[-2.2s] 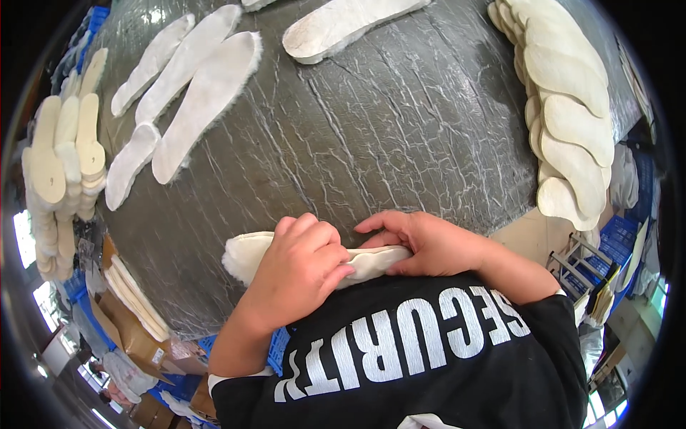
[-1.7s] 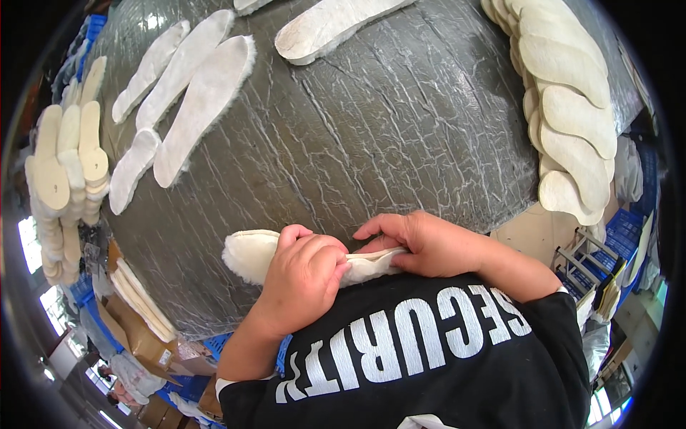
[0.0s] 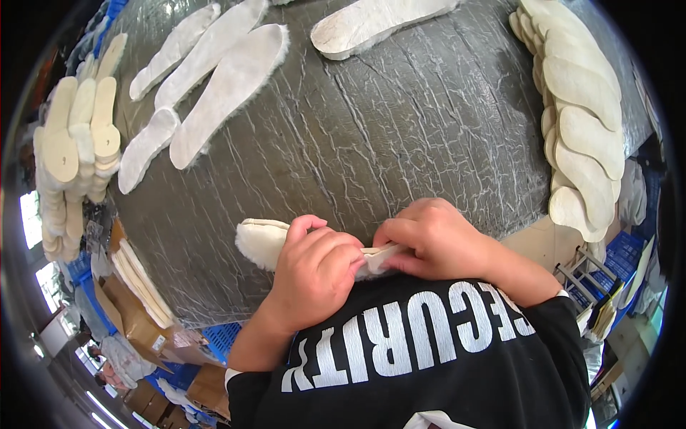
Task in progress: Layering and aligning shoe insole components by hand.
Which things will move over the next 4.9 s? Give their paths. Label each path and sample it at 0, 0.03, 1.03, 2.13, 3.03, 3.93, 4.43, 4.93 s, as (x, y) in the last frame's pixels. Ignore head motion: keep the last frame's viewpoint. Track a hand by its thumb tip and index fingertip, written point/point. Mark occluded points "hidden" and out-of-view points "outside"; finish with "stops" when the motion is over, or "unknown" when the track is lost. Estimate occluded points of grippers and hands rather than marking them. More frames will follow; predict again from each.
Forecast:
white fleece insole: (367, 265) (368, 264) (358, 267) (329, 263) (352, 262) (360, 264) (346, 265) (347, 267)
cream foam insole: (370, 250) (370, 249) (357, 252) (330, 241) (343, 232) (341, 242) (342, 243) (337, 246)
left hand: (358, 262)/(356, 258) (358, 262)/(357, 259) (343, 271)/(337, 261) (294, 257)/(283, 230) (321, 254)/(305, 235) (321, 263)/(310, 260) (328, 258)/(317, 257) (313, 268)/(300, 262)
right hand: (387, 260)/(383, 248) (387, 262)/(382, 248) (386, 265)/(404, 256) (394, 263)/(412, 251) (374, 261)/(379, 241) (380, 262)/(380, 242) (367, 270)/(375, 247) (367, 263)/(378, 246)

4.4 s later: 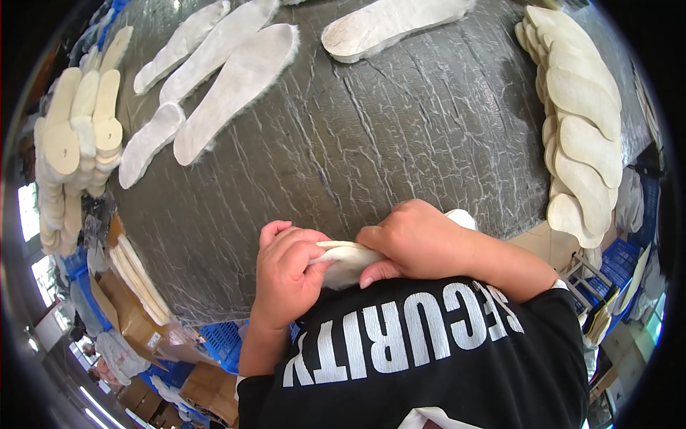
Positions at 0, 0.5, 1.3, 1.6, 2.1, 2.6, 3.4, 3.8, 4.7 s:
white fleece insole: (348, 266) (349, 268) (350, 272) (351, 272) (359, 269) (364, 271) (419, 248) (434, 294) (230, 393)
cream foam insole: (345, 245) (340, 248) (342, 252) (343, 251) (347, 249) (349, 252) (373, 173) (366, 182) (426, 81)
left hand: (331, 259)/(320, 259) (316, 269)/(304, 263) (316, 278)/(304, 269) (314, 267)/(308, 267) (337, 274)/(316, 266) (335, 270)/(319, 269) (400, 312)/(408, 310) (448, 377)/(456, 373) outside/(148, 426)
right hand: (369, 272)/(377, 249) (369, 265)/(380, 249) (368, 266)/(367, 252) (362, 266)/(371, 252) (372, 264)/(364, 248) (381, 266)/(371, 251) (335, 140)/(343, 138) (303, 138)/(288, 133) (492, 52)/(487, 47)

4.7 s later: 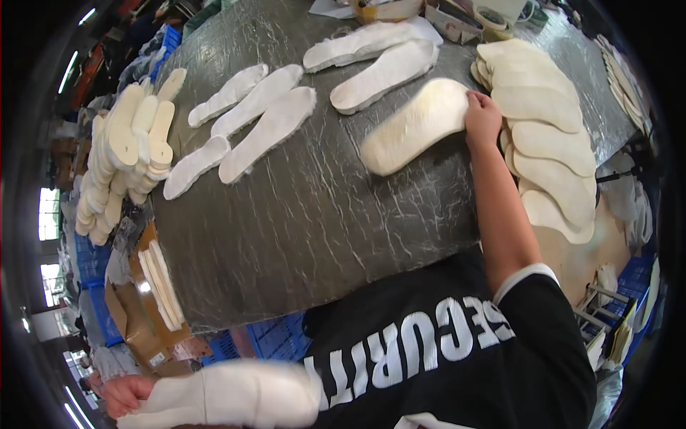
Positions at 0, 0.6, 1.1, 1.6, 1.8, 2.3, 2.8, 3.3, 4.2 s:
white fleece insole: (225, 395) (197, 226) (403, 199) (390, 197) (377, 205) (375, 201) (375, 201) (375, 201) (394, 221)
cream foam insole: (416, 127) (468, 179) (497, 191) (512, 195) (513, 198) (505, 216) (487, 208) (371, 230) (352, 202)
left hand: (123, 402)/(128, 400) (164, 235)/(160, 228) (375, 184)/(371, 164) (353, 212)/(359, 193) (337, 211)/(343, 200) (456, 228)/(456, 198) (422, 246)/(431, 229) (281, 283)/(295, 275) (300, 225)/(317, 220)
right hand: (463, 93)/(460, 91) (521, 158)/(519, 142) (546, 194)/(555, 175) (570, 197)/(576, 180) (572, 199)/(577, 182) (568, 187)/(568, 161) (552, 184)/(555, 161) (446, 184)/(435, 175) (452, 188)/(456, 177)

